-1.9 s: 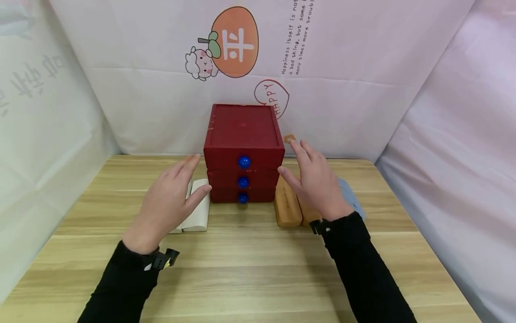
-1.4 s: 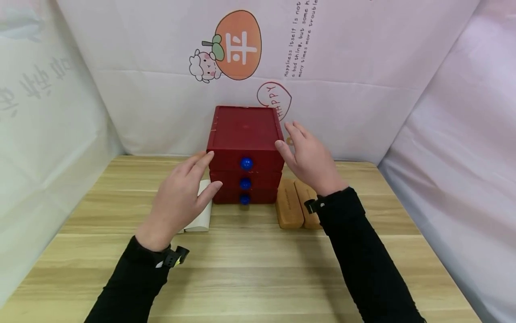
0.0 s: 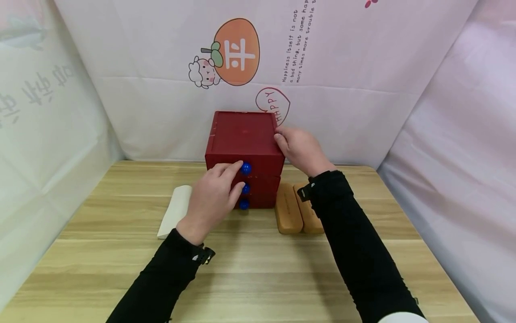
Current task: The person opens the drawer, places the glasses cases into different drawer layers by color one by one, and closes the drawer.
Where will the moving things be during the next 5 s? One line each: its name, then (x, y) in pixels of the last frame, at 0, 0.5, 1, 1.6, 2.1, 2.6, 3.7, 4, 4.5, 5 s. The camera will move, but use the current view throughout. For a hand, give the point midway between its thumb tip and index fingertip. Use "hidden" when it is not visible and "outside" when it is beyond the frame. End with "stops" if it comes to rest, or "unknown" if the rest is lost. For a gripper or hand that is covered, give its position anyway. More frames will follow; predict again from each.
red drawer with blue knob: (246, 166) (246, 166) (246, 166) (246, 166) (246, 170) (246, 173) (246, 176) (246, 178) (246, 180) (246, 182)
left hand: (248, 174) (252, 172) (252, 171) (253, 172) (253, 177) (253, 180) (254, 186) (253, 187) (253, 191) (254, 194)

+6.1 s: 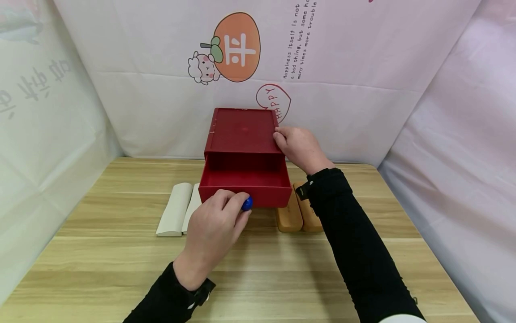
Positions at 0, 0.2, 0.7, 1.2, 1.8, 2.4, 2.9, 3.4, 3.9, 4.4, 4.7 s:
left hand: (253, 203) (253, 205) (253, 208) (254, 212) (254, 217) (253, 220) (252, 220) (253, 221) (251, 222) (243, 223) (218, 219)

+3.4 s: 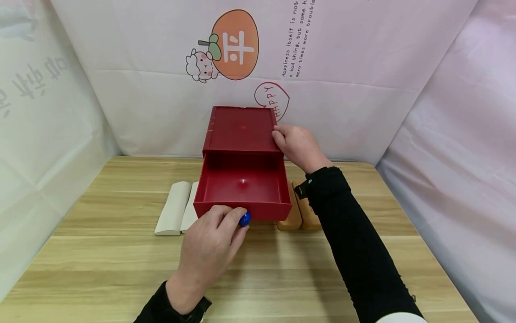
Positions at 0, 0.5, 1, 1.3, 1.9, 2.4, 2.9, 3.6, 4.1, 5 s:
white glasses case: (189, 208) (189, 208) (189, 208) (189, 208) (189, 208) (189, 208) (189, 208) (192, 197) stops
left hand: (251, 219) (250, 220) (242, 222) (217, 218) (175, 199) (199, 198) (206, 199) (206, 217) stops

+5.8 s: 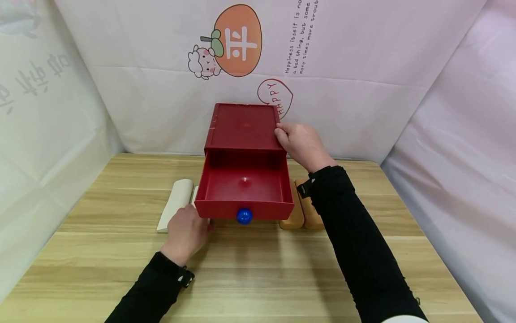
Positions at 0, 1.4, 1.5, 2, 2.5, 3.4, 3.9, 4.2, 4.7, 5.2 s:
white glasses case: (193, 200) (194, 202) (194, 202) (195, 206) (195, 209) (176, 198) (163, 188) (163, 183) (178, 180) (215, 179)
left hand: (211, 219) (212, 219) (211, 221) (211, 220) (209, 222) (180, 198) (167, 185) (166, 179) (180, 173) (211, 174)

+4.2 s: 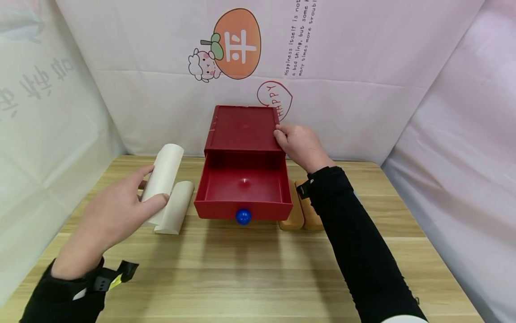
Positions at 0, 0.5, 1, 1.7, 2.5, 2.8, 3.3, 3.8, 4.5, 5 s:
white glasses case: (162, 183) (173, 179) (204, 177) (239, 174) (248, 176) (252, 175) (260, 175) (264, 174) (270, 176) (270, 176)
left hand: (167, 180) (180, 174) (209, 174) (244, 173) (256, 177) (259, 179) (263, 180) (265, 179) (270, 181) (272, 182)

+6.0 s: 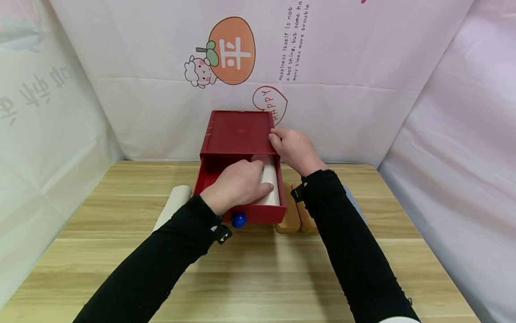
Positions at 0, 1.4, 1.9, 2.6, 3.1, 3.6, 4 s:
left hand: (271, 179) (270, 180) (268, 177) (258, 170) (244, 162) (219, 152) (199, 151)

